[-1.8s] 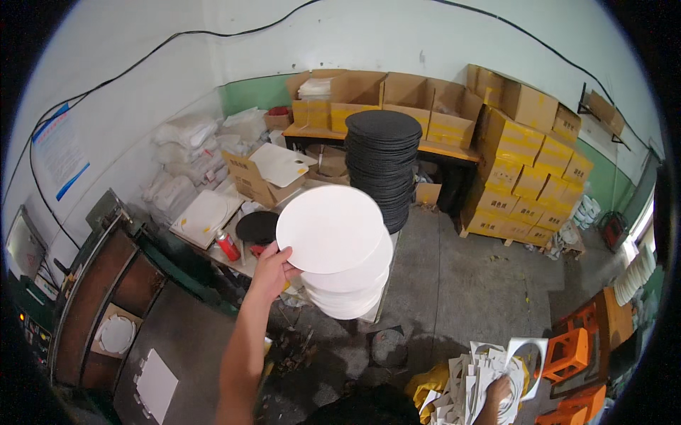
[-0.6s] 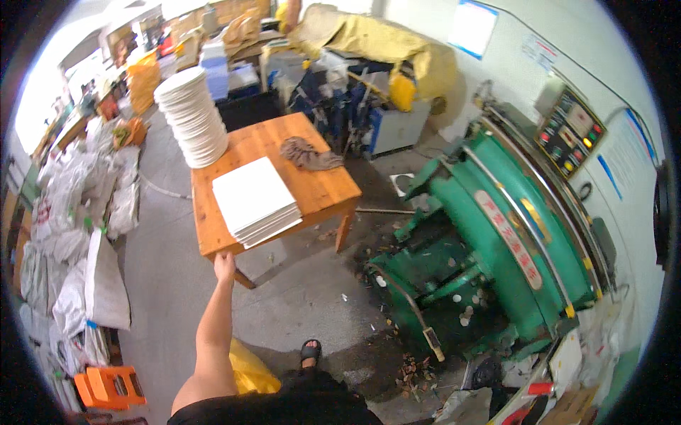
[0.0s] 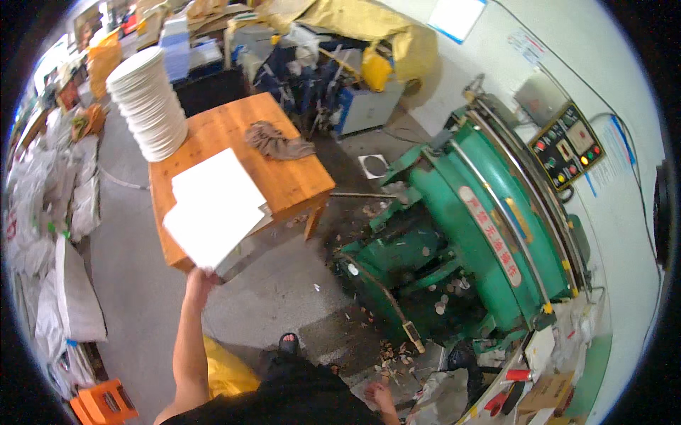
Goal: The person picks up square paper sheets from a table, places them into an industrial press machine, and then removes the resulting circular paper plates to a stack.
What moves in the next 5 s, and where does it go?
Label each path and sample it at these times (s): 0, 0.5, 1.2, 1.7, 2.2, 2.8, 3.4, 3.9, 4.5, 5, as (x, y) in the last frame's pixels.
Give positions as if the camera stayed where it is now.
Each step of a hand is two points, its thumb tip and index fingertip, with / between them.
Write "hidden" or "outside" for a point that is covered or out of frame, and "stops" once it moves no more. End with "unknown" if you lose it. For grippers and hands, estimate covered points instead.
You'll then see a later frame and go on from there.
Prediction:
white paper sheet cut into a disc: hidden hidden (461, 267) (501, 315) (464, 387) (457, 408) outside outside hidden hidden
white paper sheet cut into a disc: (213, 224) (298, 183) (402, 319) (447, 265) (446, 266) (467, 258) stops
white paper sheet cut into a disc: (218, 178) (218, 178) (218, 178) (218, 178) (218, 178) (218, 178) (218, 178) (218, 178) (218, 178) (221, 198)
left hand: (210, 267)/(216, 268) (262, 213)/(260, 196) (386, 325)/(385, 318) (450, 289)/(451, 287) (469, 299)/(477, 285) (477, 381)/(466, 384) outside outside (230, 302)/(228, 304) (202, 242)/(203, 245)
right hand: (373, 387)/(369, 388) (416, 373)/(413, 373) (472, 285)/(468, 285) (500, 348)/(500, 342) (464, 419)/(466, 416) outside outside outside (379, 400)/(377, 400) (363, 376)/(359, 376)

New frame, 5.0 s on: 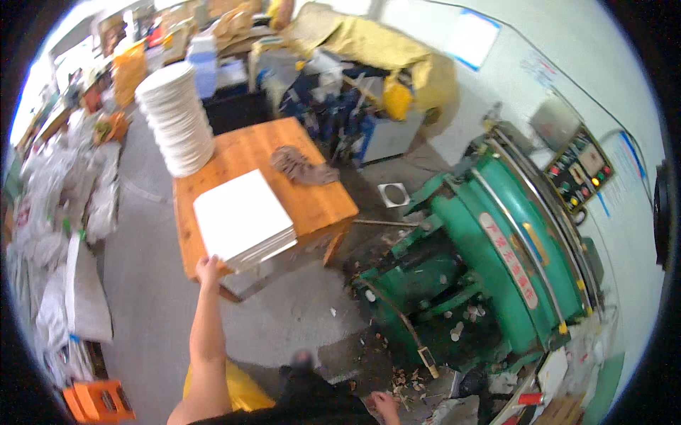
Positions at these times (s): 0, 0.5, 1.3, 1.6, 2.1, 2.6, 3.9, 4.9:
white paper sheet cut into a disc: (480, 280) (480, 280) (480, 280) (463, 289) (503, 323) (488, 403) outside outside
white paper sheet cut into a disc: (242, 215) (259, 166) (416, 312) (410, 340) (457, 294) (465, 286) (471, 283) (471, 283)
left hand: (220, 257)/(221, 260) (231, 210)/(237, 201) (402, 325)/(393, 312) (399, 354)/(393, 342) (461, 318)/(460, 317) (484, 321)/(489, 307) outside (388, 404)/(389, 394)
right hand: (374, 396)/(370, 396) (392, 397)/(388, 401) (532, 323)/(525, 323) (480, 308)/(477, 310) (514, 354)/(509, 350) outside outside outside

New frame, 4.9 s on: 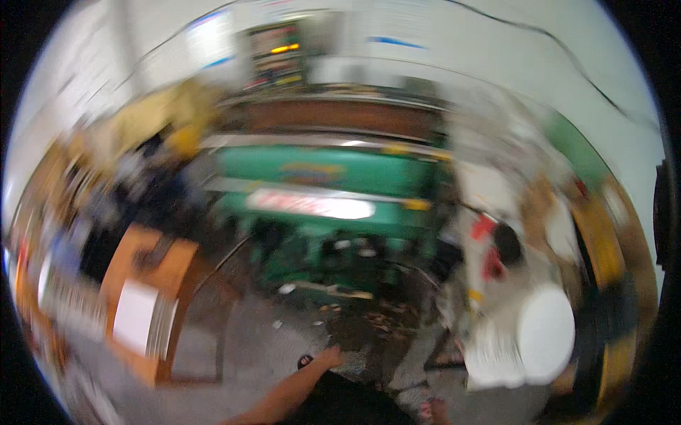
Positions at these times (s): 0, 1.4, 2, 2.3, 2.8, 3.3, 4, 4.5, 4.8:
white paper sheet cut into a disc: (321, 207) (321, 207) (321, 207) (317, 213) (406, 237) (408, 268) (426, 308) (544, 331) (540, 329)
white paper offcut with round hole: hidden hidden hidden hidden hidden (457, 251) (422, 391) outside hidden
white paper sheet cut into a disc: (135, 316) (128, 325) (266, 288) (290, 282) (312, 214) (314, 211) stops
left hand: (350, 351)/(346, 344) (118, 342)/(114, 339) (233, 301)/(236, 293) (255, 303)/(264, 297) (310, 232)/(312, 231) (351, 221)/(344, 210) (399, 275)/(411, 271) (533, 301)/(535, 302) (530, 298)/(525, 296)
right hand: (429, 396)/(424, 399) (341, 344)/(348, 348) (347, 212)/(349, 217) (339, 208)/(337, 211) (434, 256)/(433, 250) (428, 289)/(433, 286) (431, 420)/(428, 416) outside outside

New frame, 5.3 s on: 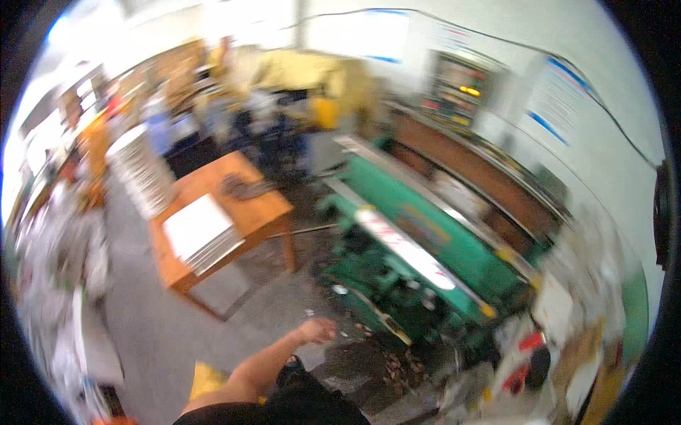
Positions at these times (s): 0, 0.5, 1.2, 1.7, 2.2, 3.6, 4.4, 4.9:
white paper sheet cut into a disc: (423, 243) (423, 243) (423, 243) (423, 243) (423, 243) (476, 336) (546, 418) outside
white paper sheet cut into a disc: (197, 226) (195, 228) (194, 210) (264, 196) (343, 281) (419, 240) (427, 238) (427, 238)
left hand: (330, 333)/(332, 335) (184, 263)/(185, 268) (182, 229)/(182, 224) (280, 228)/(295, 229) (299, 280)/(302, 278) (446, 274)/(446, 265) (532, 381)/(539, 381) (537, 424)/(533, 424)
right hand: outside/(415, 424) (363, 371)/(365, 367) (360, 393)/(358, 397) (381, 359)/(376, 359) (441, 262)/(439, 267) (469, 375)/(472, 374) outside outside

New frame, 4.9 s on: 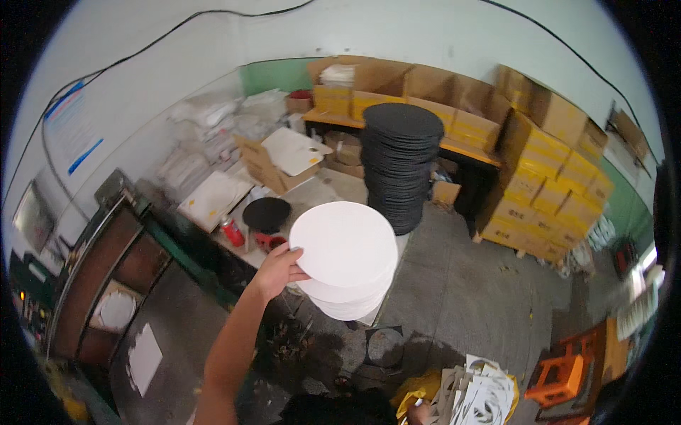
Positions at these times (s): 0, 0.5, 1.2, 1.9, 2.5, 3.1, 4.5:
white paper sheet cut into a disc: (145, 358) (145, 358) (145, 358) (145, 358) (145, 358) (139, 346) (245, 356)
white paper sheet cut into a disc: hidden hidden hidden hidden outside (159, 392) (132, 362)
left hand: (300, 248)/(304, 246) outside unknown
right hand: (411, 403)/(418, 402) (360, 349)/(364, 350) (268, 410)/(274, 409) (299, 400)/(306, 402) (146, 343)/(150, 339) (155, 329)/(156, 329) (372, 376)/(371, 373)

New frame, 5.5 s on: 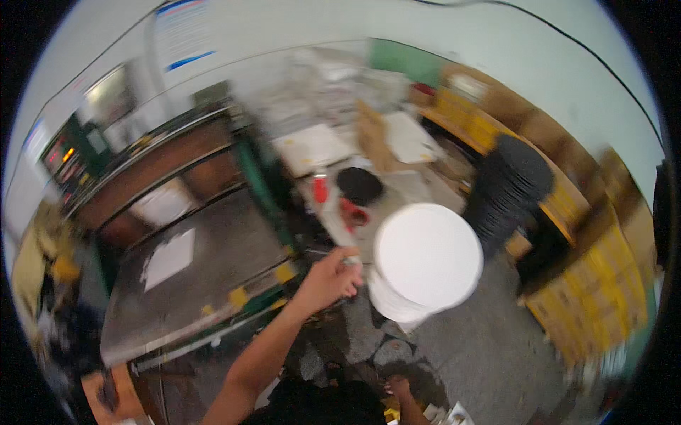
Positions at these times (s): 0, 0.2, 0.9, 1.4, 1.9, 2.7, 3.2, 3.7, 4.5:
white paper sheet cut into a disc: (169, 258) (169, 258) hidden hidden hidden (164, 268) (177, 225) (236, 262) (265, 300)
white paper offcut with round hole: hidden hidden hidden hidden hidden hidden (222, 249) (297, 240) (371, 383)
square white paper sheet: outside outside outside outside (91, 387) (178, 343) (164, 280) (164, 268) (157, 267)
left hand: (353, 268)/(356, 262) (266, 363)/(263, 356) outside outside outside/(101, 418) (185, 378)/(186, 372) (187, 302)/(189, 297) (205, 267)/(193, 259) (246, 295)/(258, 283)
right hand: (390, 381)/(388, 383) (384, 343)/(382, 345) (291, 362)/(295, 360) (334, 368)/(339, 369) (272, 377)/(278, 373) (191, 259)/(196, 260) (218, 229)/(218, 229) (293, 281)/(293, 273) (404, 400)/(403, 396)

